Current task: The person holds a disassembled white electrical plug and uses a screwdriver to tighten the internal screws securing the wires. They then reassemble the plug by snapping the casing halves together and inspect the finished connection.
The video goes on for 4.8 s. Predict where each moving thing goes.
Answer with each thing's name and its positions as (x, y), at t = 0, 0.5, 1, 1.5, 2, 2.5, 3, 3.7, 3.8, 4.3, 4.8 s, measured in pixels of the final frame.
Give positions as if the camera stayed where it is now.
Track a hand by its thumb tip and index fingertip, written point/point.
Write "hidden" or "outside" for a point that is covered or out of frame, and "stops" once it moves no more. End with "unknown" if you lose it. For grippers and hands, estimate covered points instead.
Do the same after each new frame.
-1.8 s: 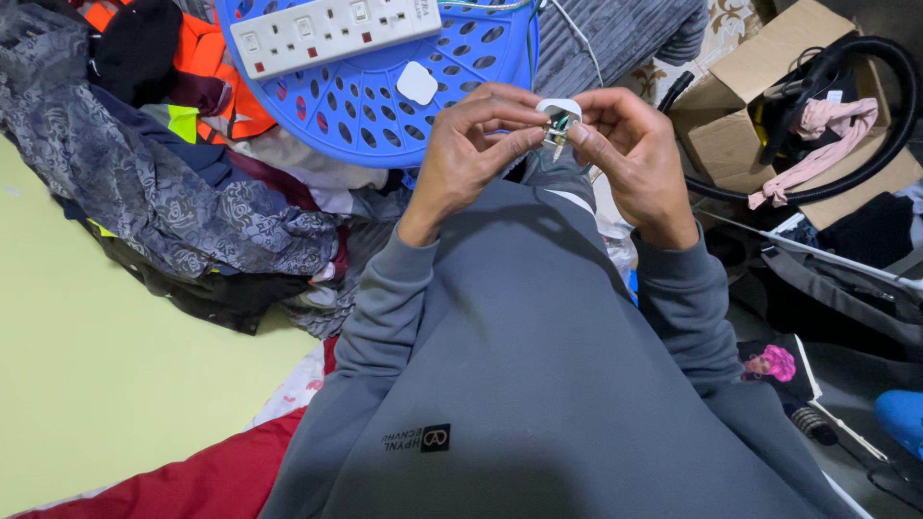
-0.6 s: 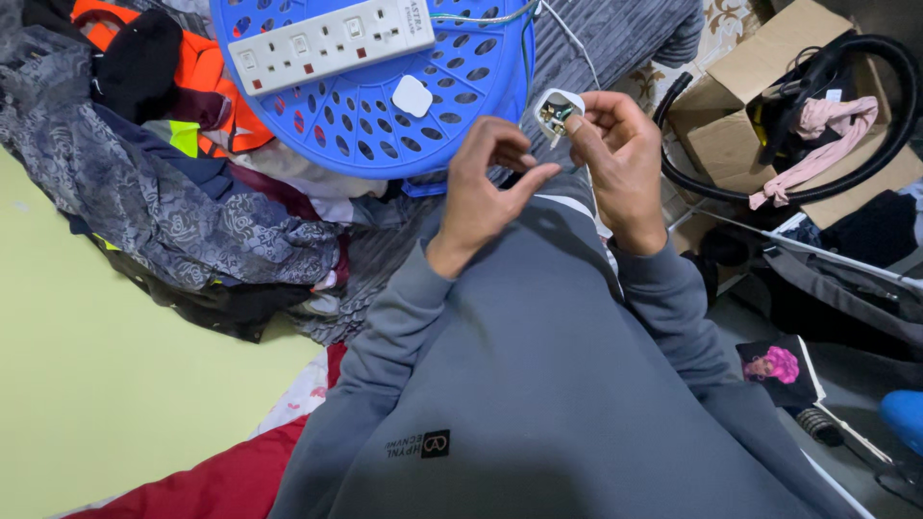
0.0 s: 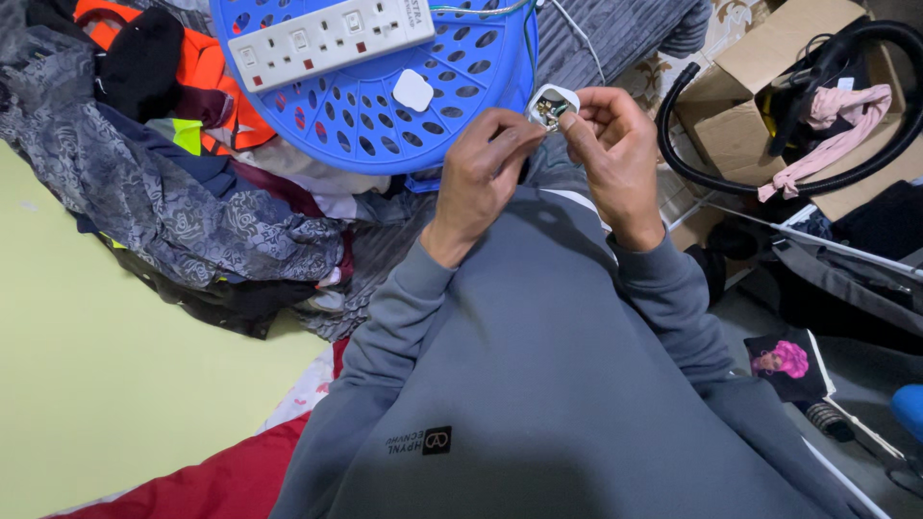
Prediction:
open white plug with green wires: (552, 105) (549, 112) (542, 120) (539, 125) (541, 106) (544, 103) (539, 110) stops
left hand: (534, 146)/(540, 126) (536, 145)/(538, 119) (508, 143)/(525, 129) (531, 155)/(519, 121) (533, 130)/(518, 106) (533, 125)/(529, 112) (535, 125)/(522, 110) (525, 125)/(518, 101) (522, 124)/(519, 102) (526, 129)/(521, 106) (529, 133)/(524, 107)
right hand: (563, 117)/(570, 101) (562, 123)/(565, 108) (553, 132)/(558, 119) (551, 134)/(556, 120) (550, 121)/(558, 110) (554, 119)/(562, 107) (549, 126)/(557, 115) stops

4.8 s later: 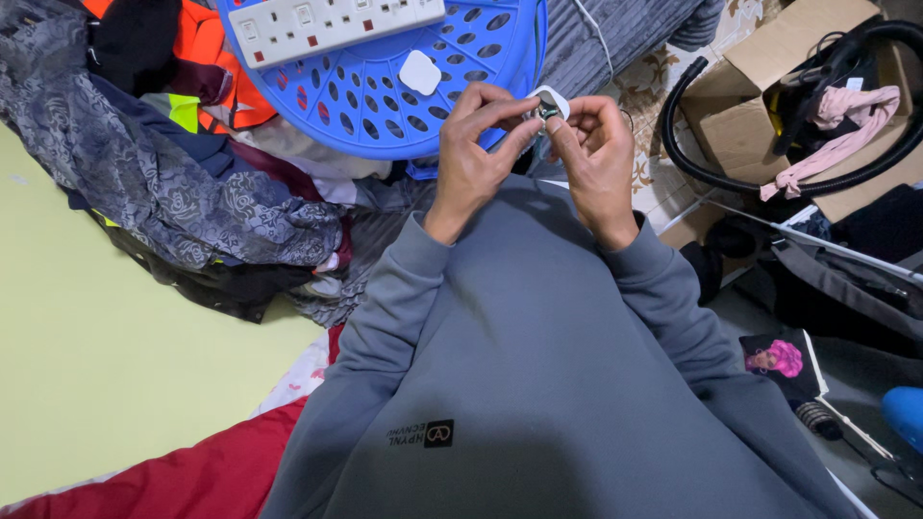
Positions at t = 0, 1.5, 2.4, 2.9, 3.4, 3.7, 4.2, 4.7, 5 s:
open white plug with green wires: (548, 105) (552, 115) (550, 119) (545, 122) (555, 127) (558, 121) (563, 134) (579, 128) (579, 130)
left hand: (539, 124)/(535, 97) (551, 144)/(542, 109) (531, 130)/(533, 121) (529, 128)/(526, 107) (537, 138)/(535, 110) (538, 135)/(531, 122) (544, 156)/(534, 145) (553, 149)/(557, 133) (544, 142)/(548, 125)
right hand: (553, 119)/(563, 110) (560, 126)/(570, 113) (560, 132)/(577, 107) (548, 151)/(570, 114) (547, 150)/(581, 117) (553, 150)/(589, 115) (570, 157)/(607, 137) (579, 152)/(615, 129) (582, 153)/(615, 126)

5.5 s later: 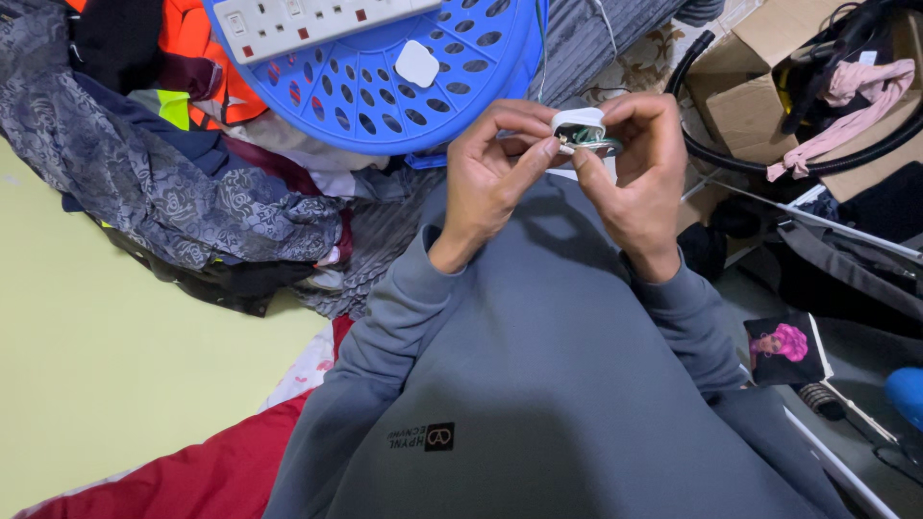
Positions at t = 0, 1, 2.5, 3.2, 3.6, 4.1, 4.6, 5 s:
open white plug with green wires: (578, 128) (593, 132) (550, 175) (547, 169) (555, 139) (551, 145) (549, 146) (541, 140)
left hand: (552, 142)/(546, 132) (557, 162)/(568, 142) (529, 206)/(525, 191) (530, 196)/(528, 179) (536, 167)/(540, 144) (528, 174)/(537, 156) (529, 174)/(539, 154) (526, 164)/(517, 134)
right hand: (576, 149)/(613, 120) (592, 157)/(618, 102) (554, 200)/(548, 150) (550, 193)/(547, 144) (557, 162)/(562, 111) (551, 171)/(556, 116) (549, 169)/(552, 117) (542, 163)/(544, 110)

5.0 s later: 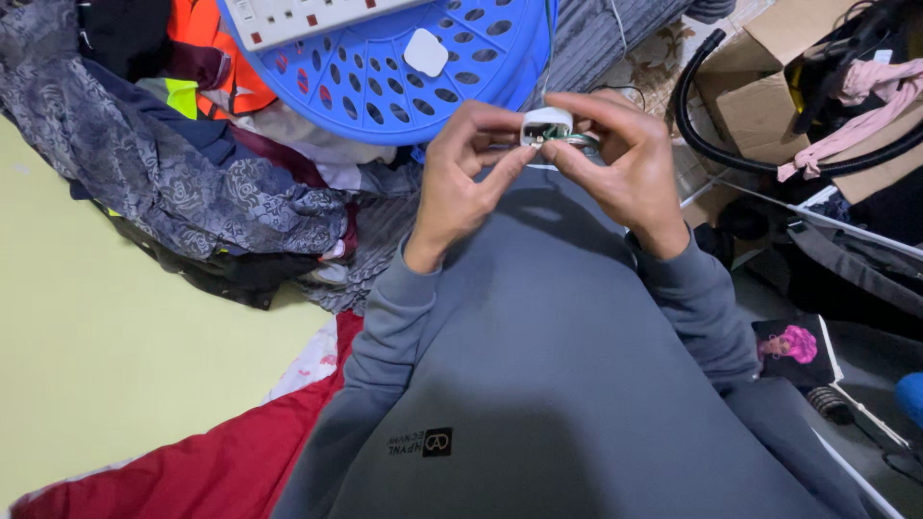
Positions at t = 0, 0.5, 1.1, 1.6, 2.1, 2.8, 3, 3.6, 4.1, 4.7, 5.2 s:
open white plug with green wires: (547, 127) (544, 127) (553, 126) (556, 130) (553, 129) (551, 147) (554, 148) (553, 143) (554, 127) stops
left hand: (530, 152)/(522, 120) (531, 142)/(529, 109) (541, 143)/(542, 106) (548, 150)/(548, 106) (539, 142)/(541, 103) (530, 153)/(547, 117) (530, 156)/(550, 121) (532, 146)/(548, 116) (540, 145)/(523, 122) (554, 150)/(539, 146) (550, 146)/(534, 143)
right hand: (547, 151)/(550, 96) (552, 162)/(548, 99) (562, 152)/(562, 96) (564, 150)/(561, 104) (576, 152)/(573, 96) (579, 161)/(583, 136) (579, 163)/(583, 138) (583, 152)/(588, 128) (569, 153)/(592, 113) (570, 154)/(597, 123) (566, 158)/(574, 135)

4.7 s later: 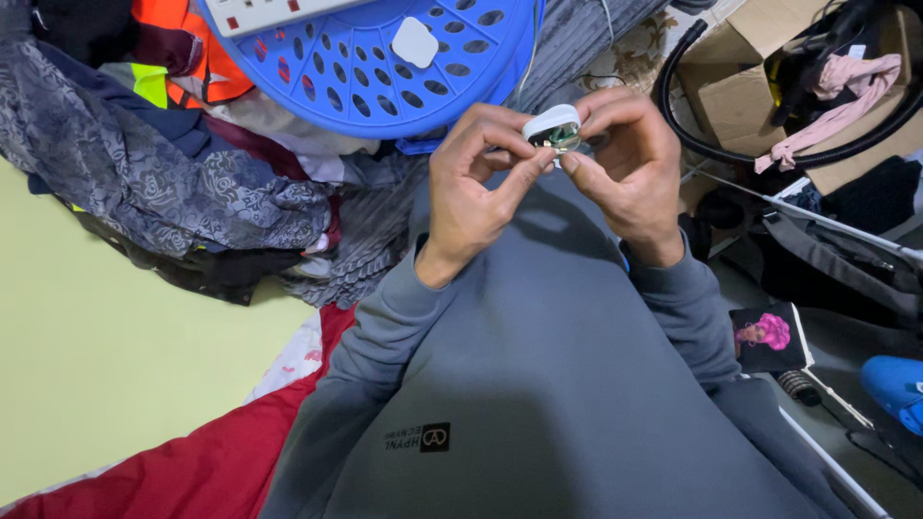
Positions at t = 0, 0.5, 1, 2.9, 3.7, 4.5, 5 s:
open white plug with green wires: (552, 127) (546, 124) (544, 126) (473, 78) (508, 46) (558, 81) (562, 89)
thin metal screwdriver: hidden hidden hidden hidden (564, 112) (584, 138) (585, 142)
left hand: (547, 154)/(533, 150) (543, 149)/(527, 146) (545, 148)/(527, 146) (474, 92)/(470, 53) (505, 65)/(504, 15) (551, 105)/(553, 55) (559, 114)/(558, 70)
right hand: (562, 157)/(589, 127) (558, 161)/(567, 139) (559, 149)/(567, 139) outside (561, 109)/(543, 104) (588, 137)/(559, 151) (586, 144)/(561, 160)

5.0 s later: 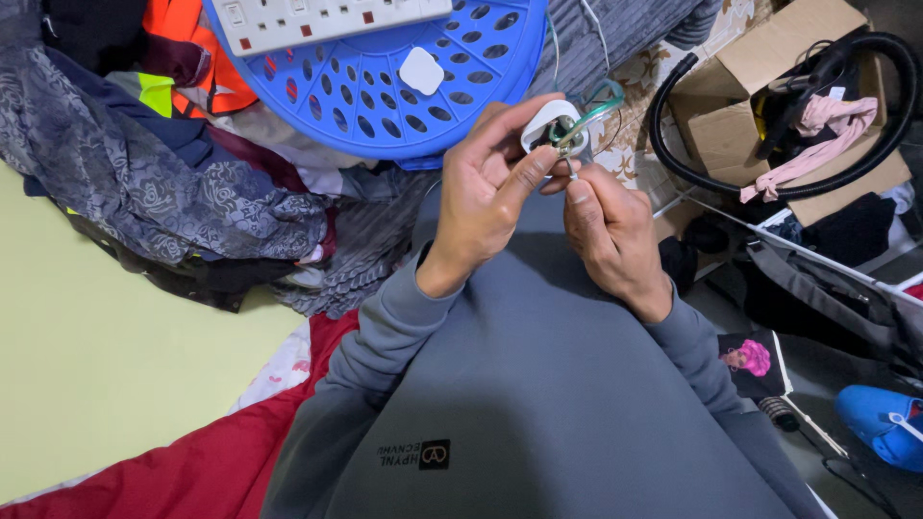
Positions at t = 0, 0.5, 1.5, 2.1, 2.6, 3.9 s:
open white plug with green wires: (555, 128) (556, 137) (545, 135) (525, 131) (522, 165) (535, 168)
thin metal screwdriver: (575, 179) (577, 185) (569, 180) (547, 184) (542, 219) (637, 200)
left hand: (551, 153)/(552, 109) (557, 156)/(560, 115) (542, 152)/(554, 107) (521, 151)/(525, 102) (505, 182)/(532, 136) (528, 186)/(537, 144)
right hand: (577, 181)/(551, 193) (579, 188)/(549, 199) (572, 186)/(543, 209) (553, 190)/(530, 212) (544, 221)/(521, 236) (569, 181)/(568, 163)

